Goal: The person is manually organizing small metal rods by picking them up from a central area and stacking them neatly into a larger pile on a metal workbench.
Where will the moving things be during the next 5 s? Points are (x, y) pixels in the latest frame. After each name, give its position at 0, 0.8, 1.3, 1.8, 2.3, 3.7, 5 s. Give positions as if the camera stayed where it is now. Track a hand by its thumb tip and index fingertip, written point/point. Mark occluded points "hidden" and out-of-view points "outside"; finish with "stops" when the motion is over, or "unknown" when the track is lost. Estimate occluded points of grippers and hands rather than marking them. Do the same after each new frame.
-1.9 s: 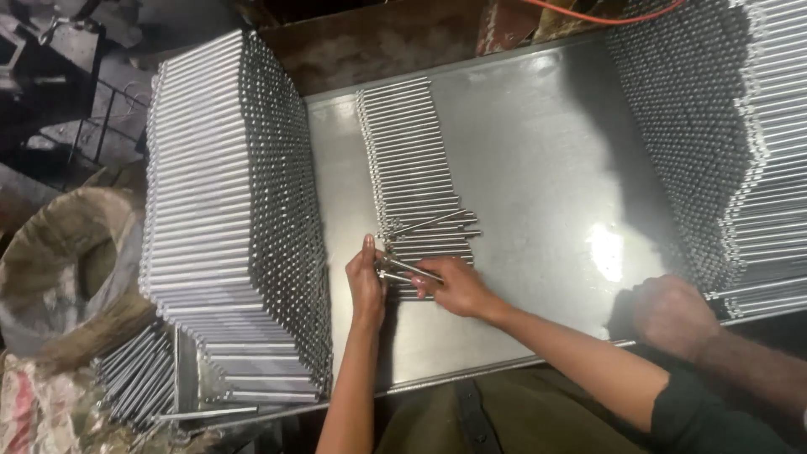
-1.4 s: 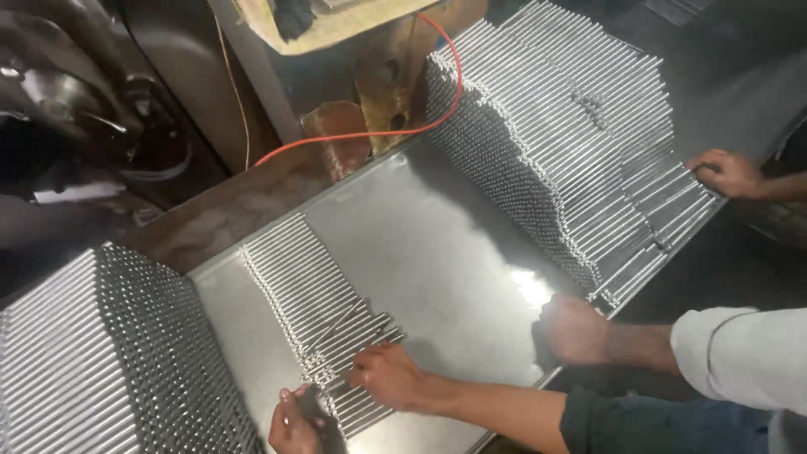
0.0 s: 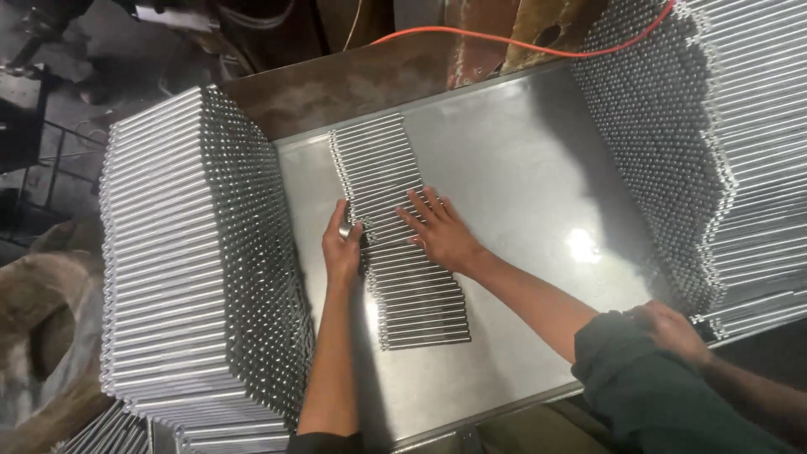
small metal ring gauge: (344, 231) (351, 198) (336, 215) (347, 242) (359, 270) (363, 290) (357, 303)
bunch of steel rods: hidden hidden hidden hidden (748, 157) (688, 169) (397, 314)
left hand: (362, 223)/(343, 199) (364, 189)/(340, 170) (354, 202)/(344, 193) (365, 250)/(358, 230) (365, 274)/(369, 255) (375, 295)/(370, 271) (337, 277)/(356, 301)
right hand: (409, 240)/(397, 210) (398, 194)/(420, 154) (528, 163)/(541, 130) outside (772, 120)/outside (667, 140)/(711, 106) (398, 328)/(408, 318)

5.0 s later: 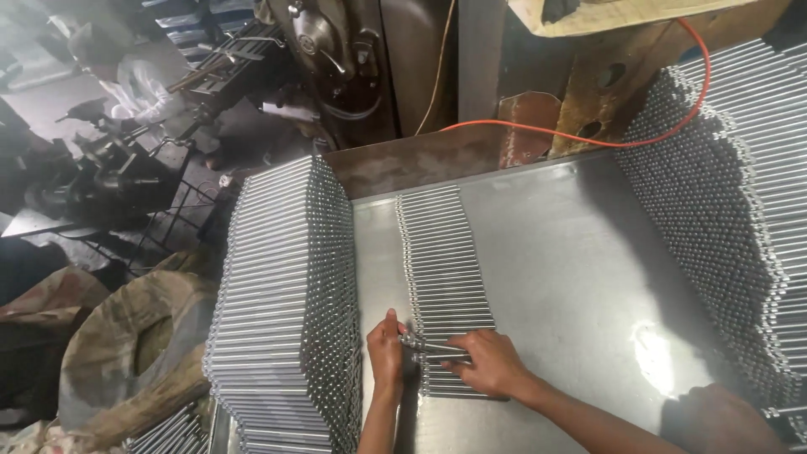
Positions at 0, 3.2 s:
bunch of steel rods: (439, 351) (432, 320)
left hand: (389, 312)/(403, 336) (396, 293)/(408, 318)
right hand: (439, 363)/(448, 358) (430, 337)/(434, 322)

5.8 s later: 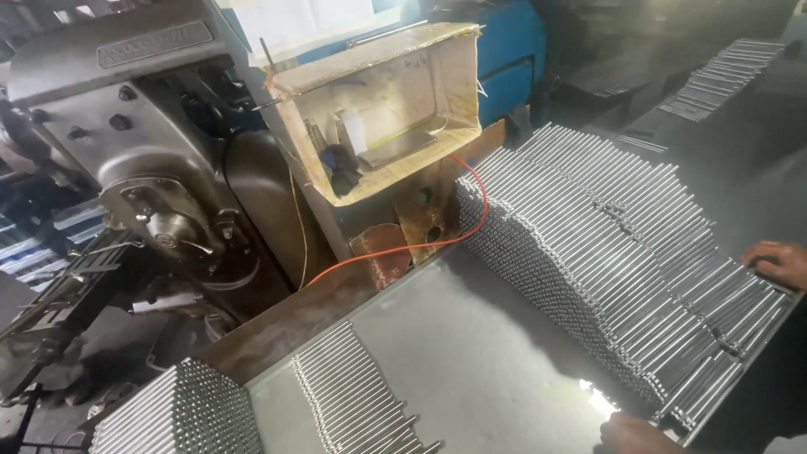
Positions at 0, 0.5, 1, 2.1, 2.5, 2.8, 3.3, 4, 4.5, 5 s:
bunch of steel rods: hidden hidden hidden hidden hidden hidden (574, 293) (572, 297) (476, 404) outside

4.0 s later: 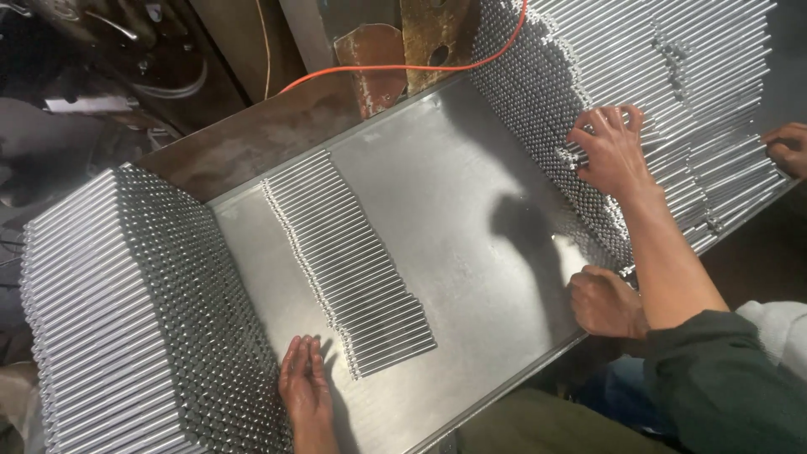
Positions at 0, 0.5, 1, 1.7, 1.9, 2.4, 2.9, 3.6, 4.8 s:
small metal ring gauge: hidden (316, 358) (337, 342) (314, 342) (319, 343) (326, 346) (324, 344) (317, 341) (322, 333)
bunch of steel rods: (590, 149) (462, 244) (376, 334) (353, 332) (357, 340) (356, 343) (354, 346) (349, 335) (347, 325)
left hand: (306, 344)/(299, 335) (300, 341)/(319, 342) (324, 320)/(346, 332) (286, 337)/(310, 341) (300, 324)/(324, 333) (317, 322)/(337, 338) (314, 314)/(336, 330) (298, 326)/(322, 333) (303, 316)/(327, 332)
right hand: (578, 174)/(569, 142) (440, 238)/(448, 230) (388, 357)/(400, 356) (385, 329)/(365, 323) (381, 344)/(363, 328) (383, 349)/(382, 343) (365, 367)/(365, 351) (380, 325)/(355, 319) (379, 340)/(382, 338)

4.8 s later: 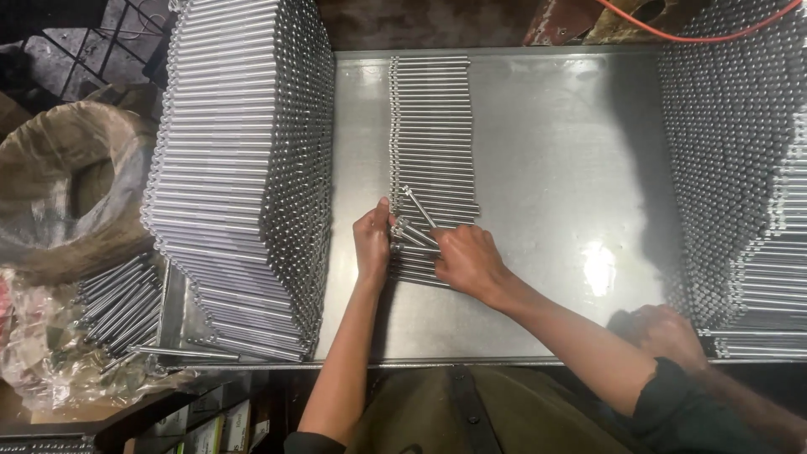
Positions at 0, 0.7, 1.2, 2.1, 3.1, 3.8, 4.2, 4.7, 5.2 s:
small metal ring gauge: (392, 222) hidden hidden hidden (388, 227) (387, 246) (389, 238) (392, 228) (394, 217)
bunch of steel rods: (420, 227) (416, 242) (414, 249) (537, 209) (422, 244) (421, 259) (427, 241) (417, 247) hidden
left hand: (384, 198)/(396, 224) (378, 214)/(393, 237) (351, 215)/(372, 237) (428, 229)/(416, 234) (376, 210)/(391, 228) (383, 212)/(396, 238) (363, 216)/(383, 235) (387, 219)/(403, 241) (413, 210)/(397, 178)
right hand: (442, 256)/(445, 256) (425, 263)/(430, 264) (436, 266)/(434, 257) (521, 210)/(514, 210) (447, 258)/(432, 249) (432, 267)/(430, 272) (446, 260)/(439, 248) (425, 259)/(411, 256) (440, 226)/(477, 186)

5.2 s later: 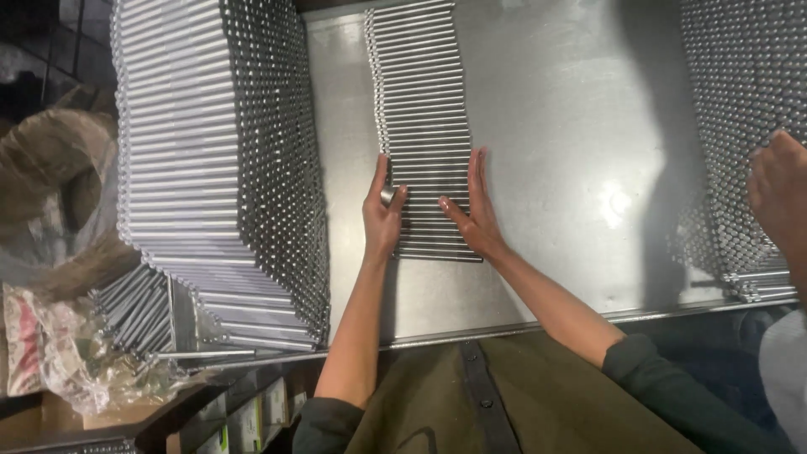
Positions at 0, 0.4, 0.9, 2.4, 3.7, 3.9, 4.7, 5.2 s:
small metal ring gauge: (387, 195) (374, 195) (386, 223) hidden hidden hidden hidden hidden
bunch of steel rods: hidden hidden hidden outside (446, 229) (430, 233) (426, 178) (507, 171)
left hand: (406, 185)/(384, 152) (394, 184)/(373, 158) (408, 212)/(404, 198) (379, 232)/(371, 220) (384, 179)/(402, 201) (379, 179)/(395, 205) (386, 140)/(387, 156) (409, 85)/(400, 116)
right hand: (437, 200)/(472, 149) (620, 85)/(658, 36) outside outside (431, 255)/(448, 266) (440, 243)/(446, 239) (463, 190)/(429, 164) (497, 188)/(501, 184)

